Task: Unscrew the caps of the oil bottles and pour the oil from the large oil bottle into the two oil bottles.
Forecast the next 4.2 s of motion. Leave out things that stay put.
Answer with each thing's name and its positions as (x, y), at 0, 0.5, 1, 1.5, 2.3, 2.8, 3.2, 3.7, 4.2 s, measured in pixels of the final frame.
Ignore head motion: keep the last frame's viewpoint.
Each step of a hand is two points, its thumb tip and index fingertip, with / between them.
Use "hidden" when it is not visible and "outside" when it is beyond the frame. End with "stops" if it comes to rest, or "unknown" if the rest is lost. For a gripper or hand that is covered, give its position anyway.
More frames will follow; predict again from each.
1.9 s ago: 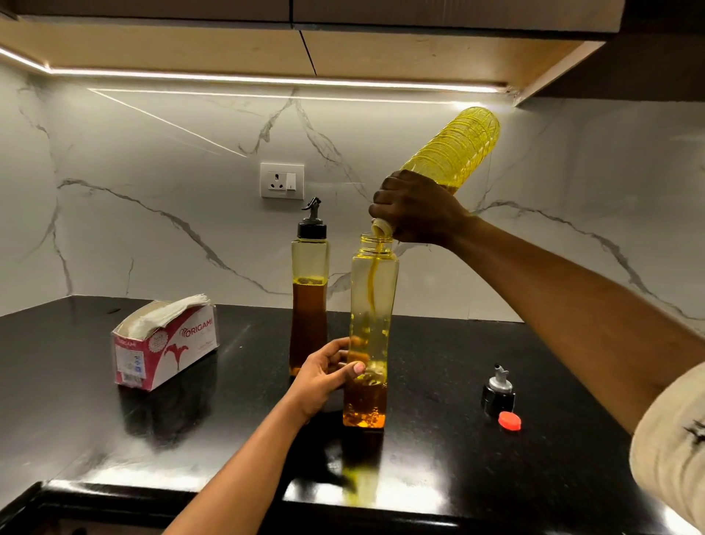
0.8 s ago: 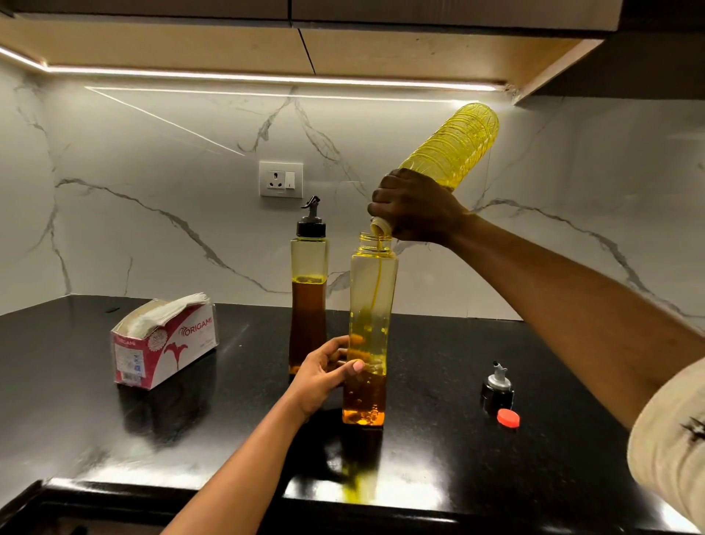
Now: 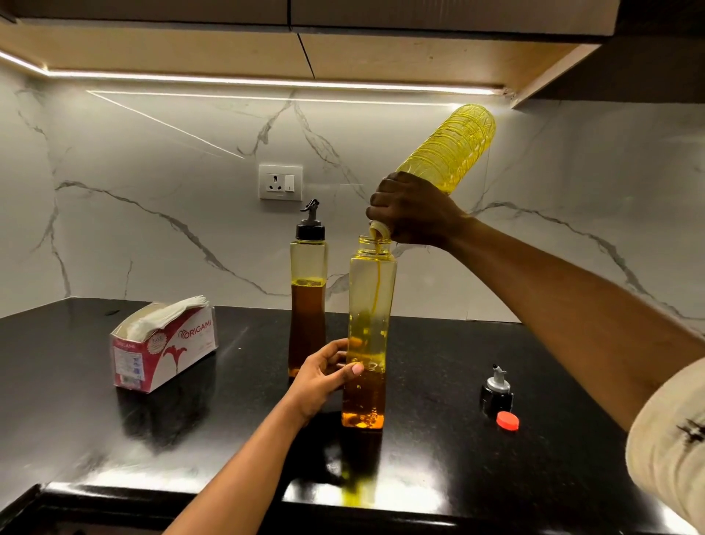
large yellow plastic oil bottle: (438, 162) (437, 160) (438, 159) (438, 159) (438, 158) (436, 157) (434, 154) stops

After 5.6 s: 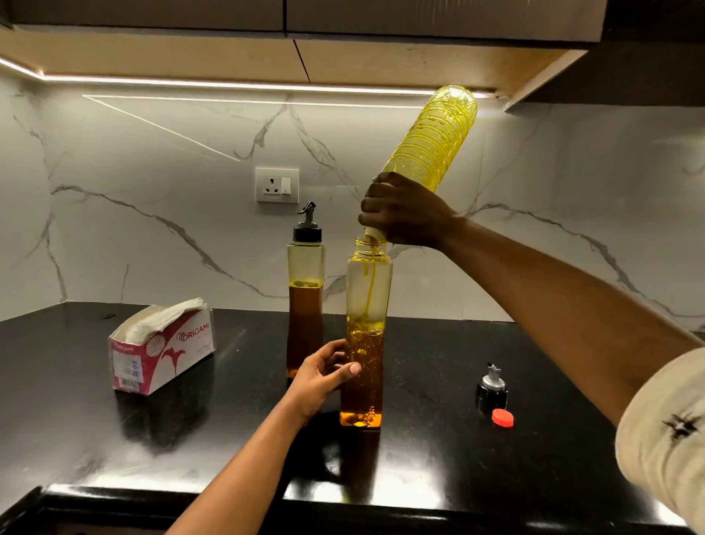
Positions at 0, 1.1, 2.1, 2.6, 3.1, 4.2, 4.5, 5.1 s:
large yellow plastic oil bottle: (424, 152) (422, 150) (419, 145) (413, 139) (408, 141) (408, 120) (404, 110) (405, 105)
right hand: (370, 225)/(373, 224) (374, 222)/(372, 219) (370, 218)/(374, 222) (376, 214)/(369, 219) (378, 213)/(365, 218) (375, 199)/(363, 199) (375, 195)/(361, 193) (372, 197)/(367, 199)

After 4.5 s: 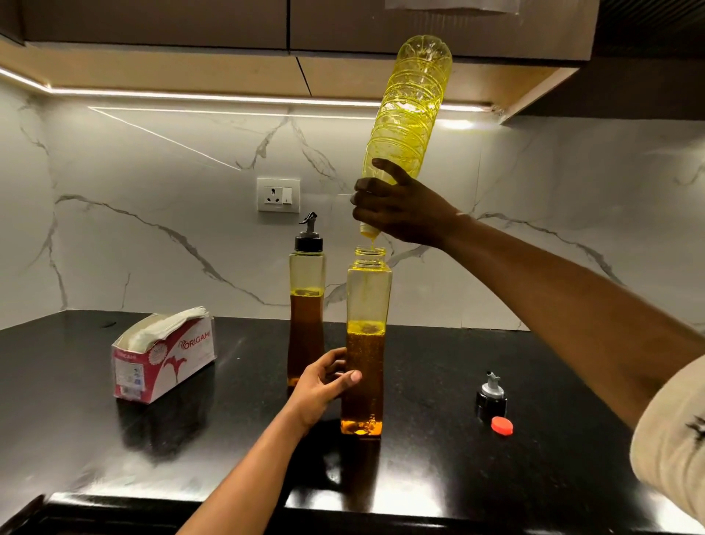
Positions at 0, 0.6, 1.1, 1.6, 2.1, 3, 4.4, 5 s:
large yellow plastic oil bottle: (403, 125) (405, 121) (402, 143) (425, 165) (472, 201) (468, 292) (444, 334) (441, 345)
clear square oil dispenser bottle: (366, 342) (366, 342) (366, 342) (366, 342) (365, 342) (367, 337) (368, 324) (368, 324)
left hand: (366, 377)/(356, 354) (363, 379)/(357, 355) (365, 378)/(355, 354) (362, 377)/(354, 354) (365, 377)/(355, 353) (367, 371)/(353, 345) (358, 347)/(339, 311) (464, 385)/(418, 329)
right hand: (375, 206)/(361, 204) (372, 208)/(368, 210) (373, 219)/(363, 220) (383, 227)/(376, 221) (389, 237)/(386, 221) (414, 234)/(424, 232) (431, 282)/(435, 276) (444, 313)/(443, 303)

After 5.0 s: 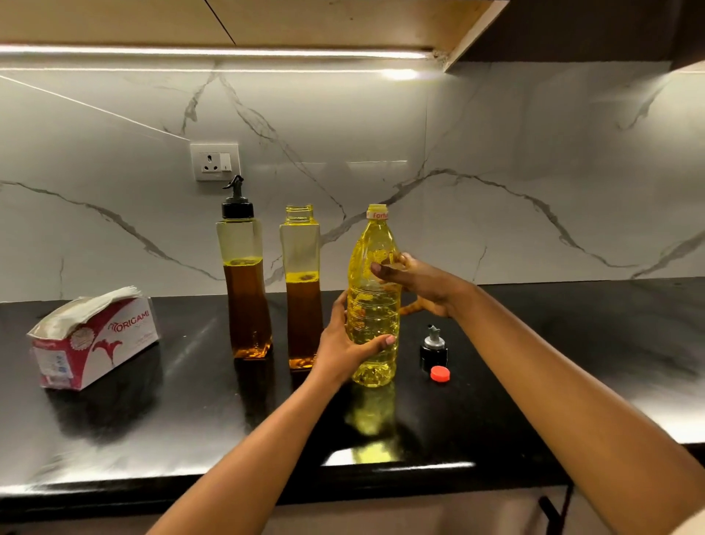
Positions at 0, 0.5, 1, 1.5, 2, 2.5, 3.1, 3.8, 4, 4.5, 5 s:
large yellow plastic oil bottle: (374, 302) (364, 303) (362, 304) (361, 303) (363, 303) (364, 303) (375, 300) (375, 278) stops
red bottle cap: (439, 374) (440, 375) (410, 245) (361, 203) (362, 208) (365, 210) (375, 207) stops
black pour spout cap: (434, 350) (434, 350) (434, 350) (434, 350) (434, 350) (434, 350) hidden hidden hidden (434, 339) (369, 218)
left hand: (397, 339)/(355, 289) (383, 343)/(352, 302) (382, 345)/(350, 301) (380, 346)/(352, 304) (380, 347)/(355, 305) (382, 346)/(353, 306) (375, 350)/(350, 305) (313, 304)/(297, 289) (312, 305)/(301, 290) (322, 317)/(308, 297) (318, 325)/(308, 301)
right hand: (371, 269)/(378, 261) (429, 370)/(434, 356) (411, 253)/(407, 239) (370, 209)/(351, 198) (365, 208)/(347, 203) (348, 208)/(360, 203) (366, 344)/(388, 295) (359, 312)/(385, 284) (353, 307)/(389, 276) (414, 353)/(437, 321) (360, 224)/(363, 212)

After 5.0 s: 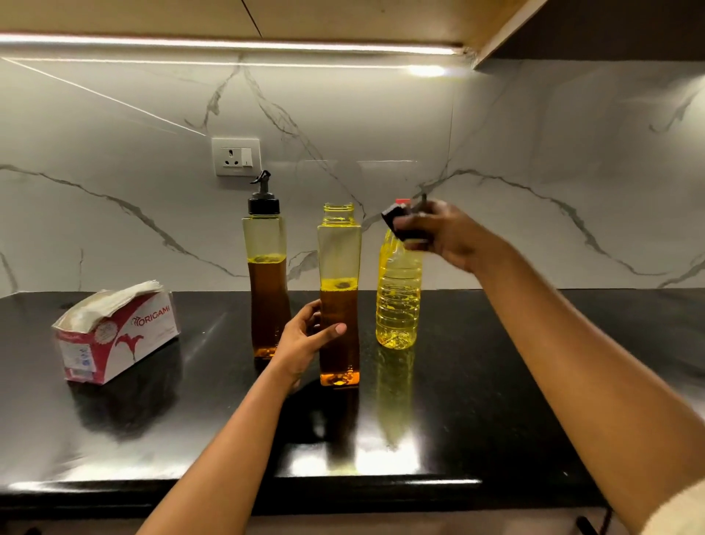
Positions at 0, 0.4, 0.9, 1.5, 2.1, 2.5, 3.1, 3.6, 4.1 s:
black pour spout cap: (407, 220) (339, 193) (341, 193) (344, 197) stops
right hand: (396, 225)/(398, 212) (342, 210)/(327, 193) (355, 210)/(323, 196) (323, 202)/(344, 200) (327, 205)/(346, 198) (349, 203)/(329, 187) (352, 206)/(329, 187) (337, 176)/(335, 186) (311, 183)/(339, 199)

